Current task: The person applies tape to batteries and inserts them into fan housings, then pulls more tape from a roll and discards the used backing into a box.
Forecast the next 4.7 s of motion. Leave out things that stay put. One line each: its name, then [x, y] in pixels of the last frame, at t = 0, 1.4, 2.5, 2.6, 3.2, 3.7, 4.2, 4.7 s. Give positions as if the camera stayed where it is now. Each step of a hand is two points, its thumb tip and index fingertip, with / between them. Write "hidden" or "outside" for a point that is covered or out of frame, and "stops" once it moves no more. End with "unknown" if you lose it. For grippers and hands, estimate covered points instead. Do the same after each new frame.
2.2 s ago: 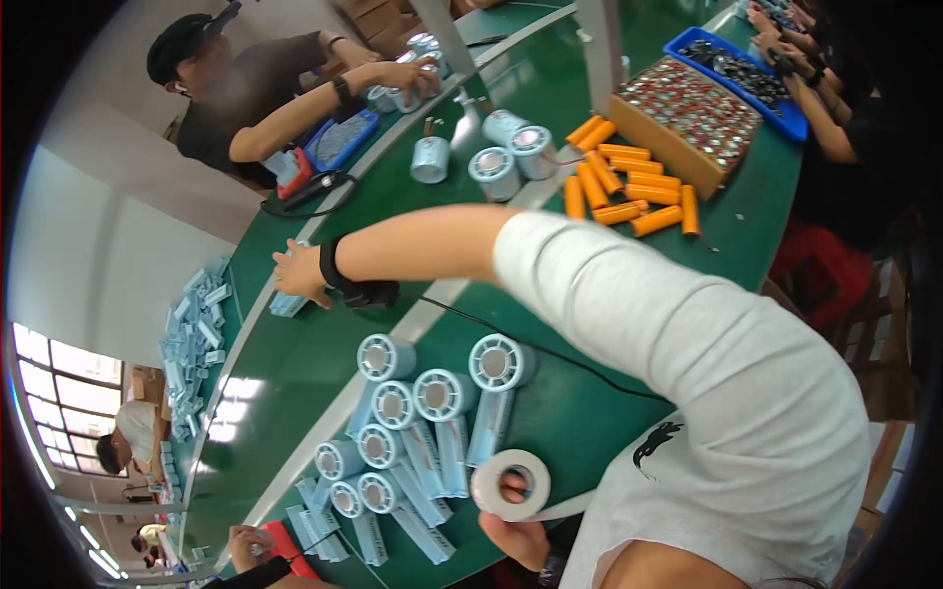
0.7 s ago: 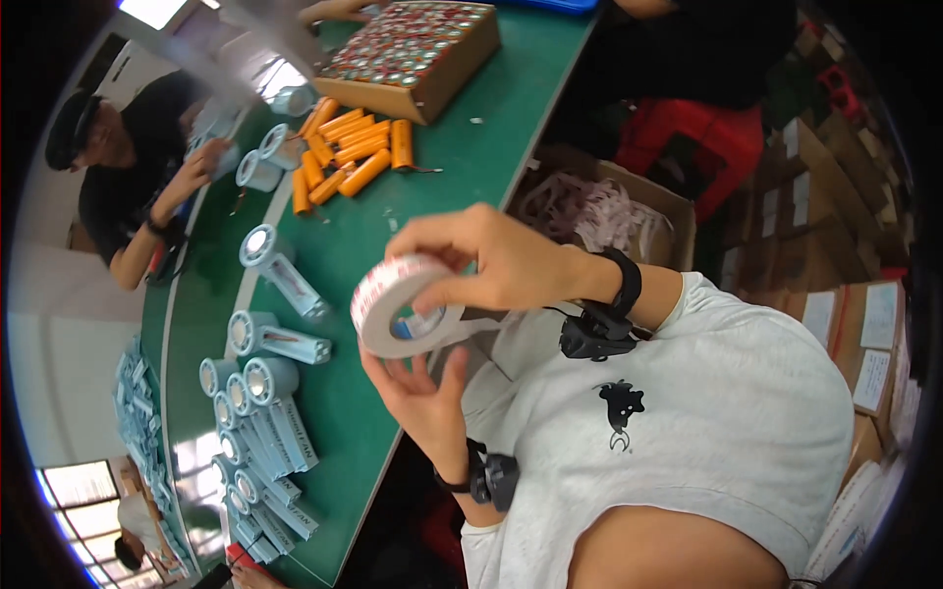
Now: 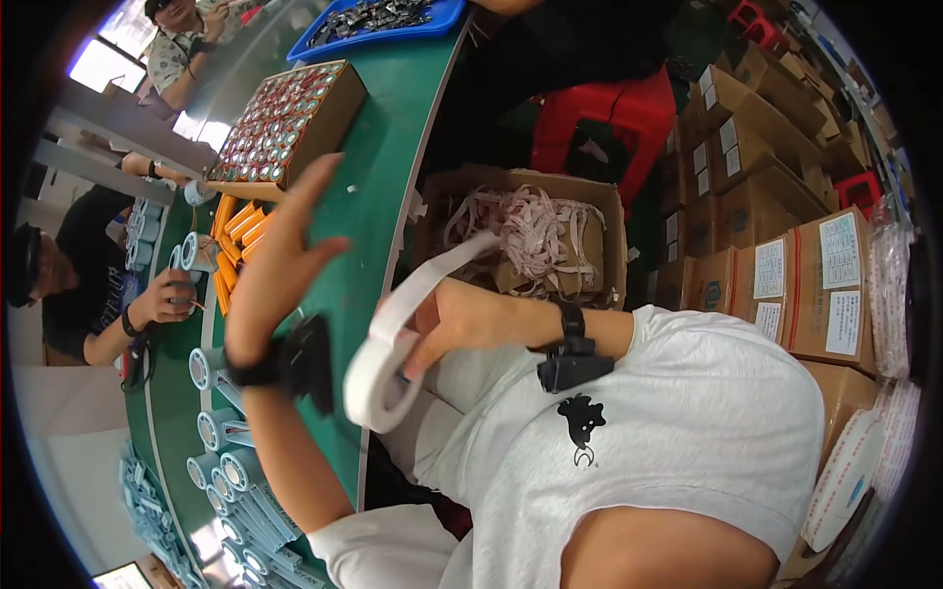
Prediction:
white double-sided tape roll: [383, 378] [200, 418] [223, 392] [223, 392] [226, 395] [219, 393] [216, 407] [216, 405]
orange battery with wire: [276, 263] [276, 263] [231, 271] [233, 274] [235, 342] [246, 336] [269, 386] [258, 321]
left hand: [314, 211]/[325, 186] [230, 417]/[213, 408] [258, 407]/[231, 384] [258, 407]/[231, 384] [256, 408]/[236, 390] [257, 401]/[227, 385] [268, 404]/[223, 395] [246, 407]/[220, 390]
right hand: [416, 379]/[379, 343] [279, 308]/[269, 302] [223, 290]/[210, 268] [224, 295]/[213, 274] [240, 353]/[226, 336] [230, 322]/[230, 318] [279, 393]/[272, 381] [247, 328]/[236, 320]

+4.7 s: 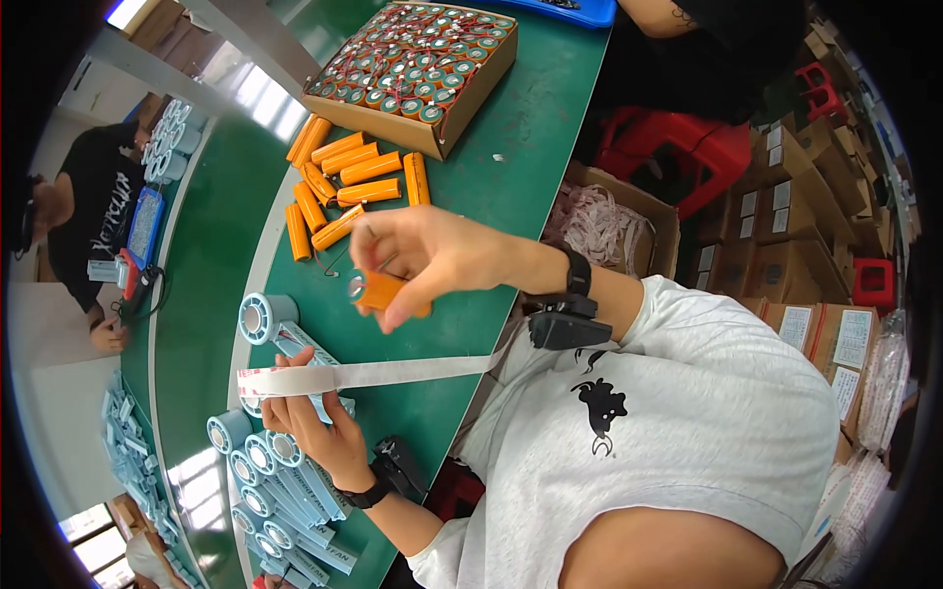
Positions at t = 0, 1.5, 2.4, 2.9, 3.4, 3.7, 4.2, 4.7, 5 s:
white double-sided tape roll: [287, 381] [390, 320] [403, 306] stops
light blue fan housing: [283, 328] [283, 328] [302, 303] [304, 306] [306, 307] [307, 305] [305, 310] [292, 321] [292, 321]
orange battery with wire: [389, 294] [376, 132] [307, 273] [315, 280] [316, 286] [322, 273] [299, 279] [338, 312] [364, 289]
left hand: [322, 384]/[292, 362] [408, 351]/[403, 326] [295, 342]/[284, 305] [289, 317]/[284, 314] [289, 316]/[280, 313] [288, 315]/[281, 314] [291, 324]/[280, 311] unknown
right hand: [378, 302]/[351, 286] [360, 96]/[341, 97] [303, 278]/[282, 256] [316, 289]/[304, 272] [309, 294]/[297, 283] [320, 272]/[315, 250] [293, 271]/[287, 245] [321, 317]/[301, 279] [342, 290]/[330, 253]

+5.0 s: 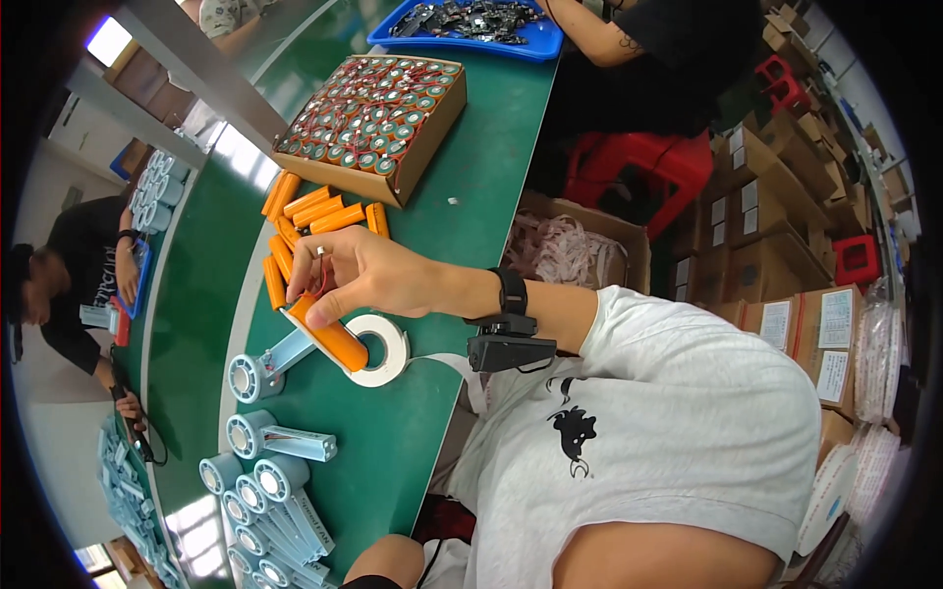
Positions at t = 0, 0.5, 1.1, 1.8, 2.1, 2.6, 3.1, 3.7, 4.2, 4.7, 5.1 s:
light blue fan housing: [273, 365] [273, 365] [292, 353] [295, 349] [295, 354] [293, 353] [291, 355] [294, 342] stops
orange battery with wire: [327, 333] [301, 311] [275, 337] [299, 332] [306, 332] [304, 333] [303, 331] [301, 328] [315, 318] [318, 323] [301, 330]
right hand: [310, 335]/[298, 302] [292, 307]/[276, 276] [283, 346]/[273, 345] [285, 336]/[282, 330] [287, 350]/[277, 349] [302, 347]/[281, 351] [311, 342]/[286, 351] [311, 329]/[286, 327] [310, 327]/[296, 315] [300, 354]/[283, 358] [303, 333]/[295, 330]

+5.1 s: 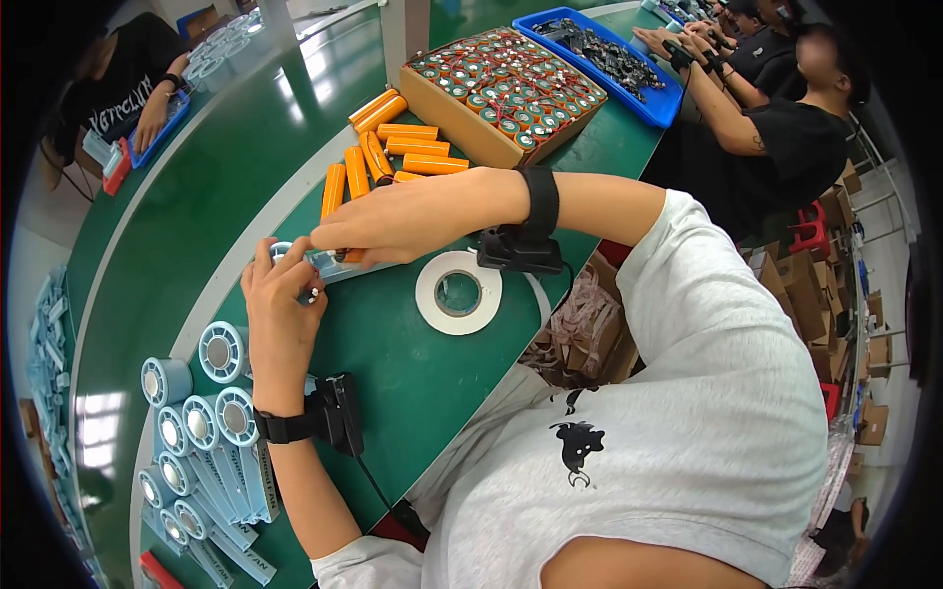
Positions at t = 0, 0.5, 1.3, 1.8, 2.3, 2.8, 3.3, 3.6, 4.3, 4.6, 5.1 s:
white double-sided tape roll: [458, 292] [524, 282] [489, 263] [466, 238] [418, 234] [425, 238] [432, 242] [443, 227] [436, 239] [440, 229] hidden
light blue fan housing: [330, 267] [358, 256] [354, 259] [360, 263] [362, 271] [357, 276] [384, 272] [343, 275] [348, 279] [369, 266] [380, 265]
orange battery with wire: [357, 255] [406, 223] [396, 240] [395, 249] [388, 253] [381, 255] [379, 258] [378, 260] [378, 257] [384, 250] [385, 250]
left hand: [314, 295]/[306, 287] [314, 289]/[307, 283] [311, 293]/[303, 287] [309, 296]/[302, 288] [303, 285]/[297, 283] [304, 285]/[295, 282] [308, 285]/[298, 282] [311, 287]/[302, 284] [309, 286]/[306, 277] [332, 260]/[329, 243] [337, 260]/[328, 248]
right hand: [358, 259]/[349, 253] [395, 203]/[382, 178] [363, 246]/[358, 235] [365, 258]/[346, 243] [353, 259]/[333, 256] [340, 272]/[329, 265] [336, 286]/[328, 264] [344, 268]/[347, 248] [346, 268]/[330, 261] [372, 255]/[354, 243] [364, 256]/[357, 236]

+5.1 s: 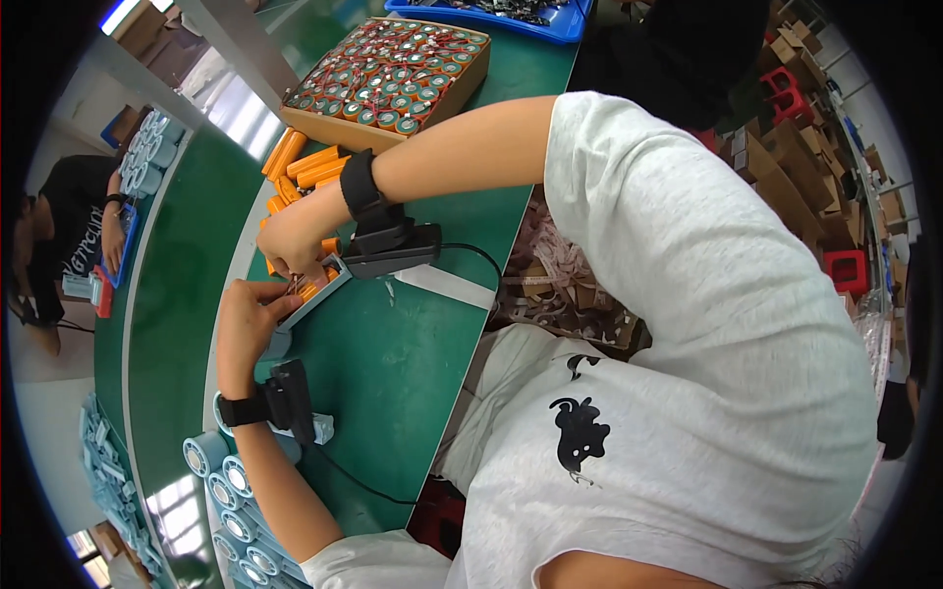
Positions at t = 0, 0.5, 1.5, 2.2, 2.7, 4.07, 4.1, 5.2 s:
white double-sided tape roll: hidden hidden hidden [560, 360] [503, 347] [522, 355] [524, 360] [542, 395]
light blue fan housing: [305, 305] [299, 306] [208, 241] stops
light blue fan housing: [280, 421] [280, 421] [280, 421] [284, 368] [279, 351] [256, 352] stops
orange battery with wire: [315, 284] [304, 294] [226, 215] [226, 215] [226, 215] hidden hidden hidden
orange battery with wire: hidden hidden hidden [459, 314] [390, 295] [424, 232] [425, 231] [496, 234]
left hand: [295, 301]/[287, 292] [284, 331]/[276, 301] [203, 379]/[178, 391] [313, 399]/[316, 357] [292, 361]/[292, 344] [541, 373]/[511, 328] [540, 375]/[513, 327] [566, 421]/[523, 365]
right hand: [319, 286]/[308, 270] [321, 286]/[295, 280] [306, 257]/[303, 249] [453, 354]/[426, 323] [389, 317]/[378, 303] [405, 199]/[387, 225] [407, 194]/[389, 220] [507, 189]/[467, 209]

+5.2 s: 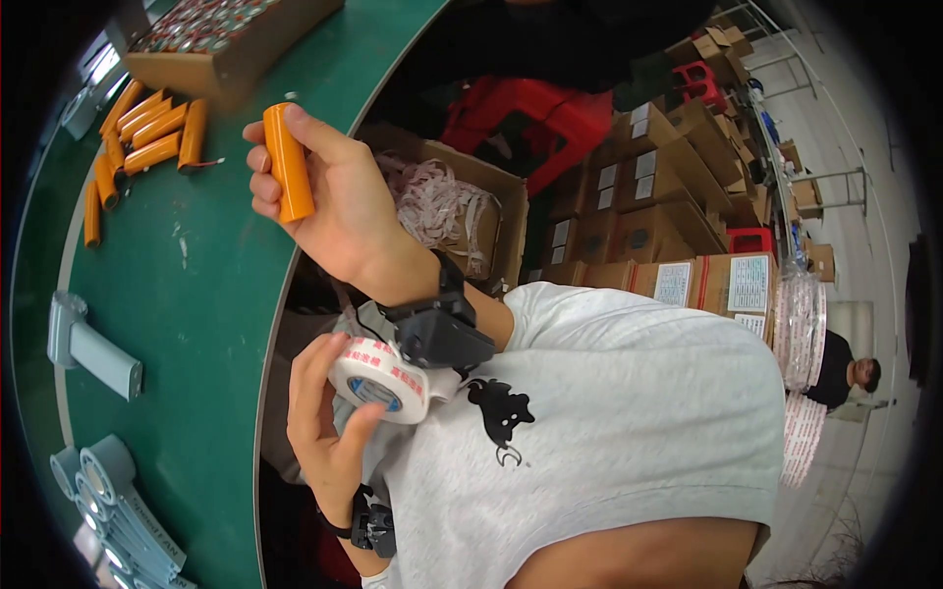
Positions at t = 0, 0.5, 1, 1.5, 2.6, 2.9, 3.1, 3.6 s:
white double-sided tape roll: [379, 380] [385, 367] [381, 462] [362, 468] [174, 478] [179, 488] stops
orange battery with wire: [289, 162] [383, 165] [329, 368] [337, 383] [351, 206] outside hidden [135, 222]
left hand: [404, 413]/[344, 340] [426, 375]/[380, 328] [421, 473]/[375, 429] [398, 476]/[355, 437] [173, 473]/[97, 472] [450, 324]/[398, 272] [254, 251]/[239, 242] [212, 253]/[197, 274]
right hand: [300, 101]/[256, 134] [410, 121]/[374, 130] [310, 338]/[291, 368] [318, 344]/[296, 381] [362, 169]/[343, 179] outside unknown

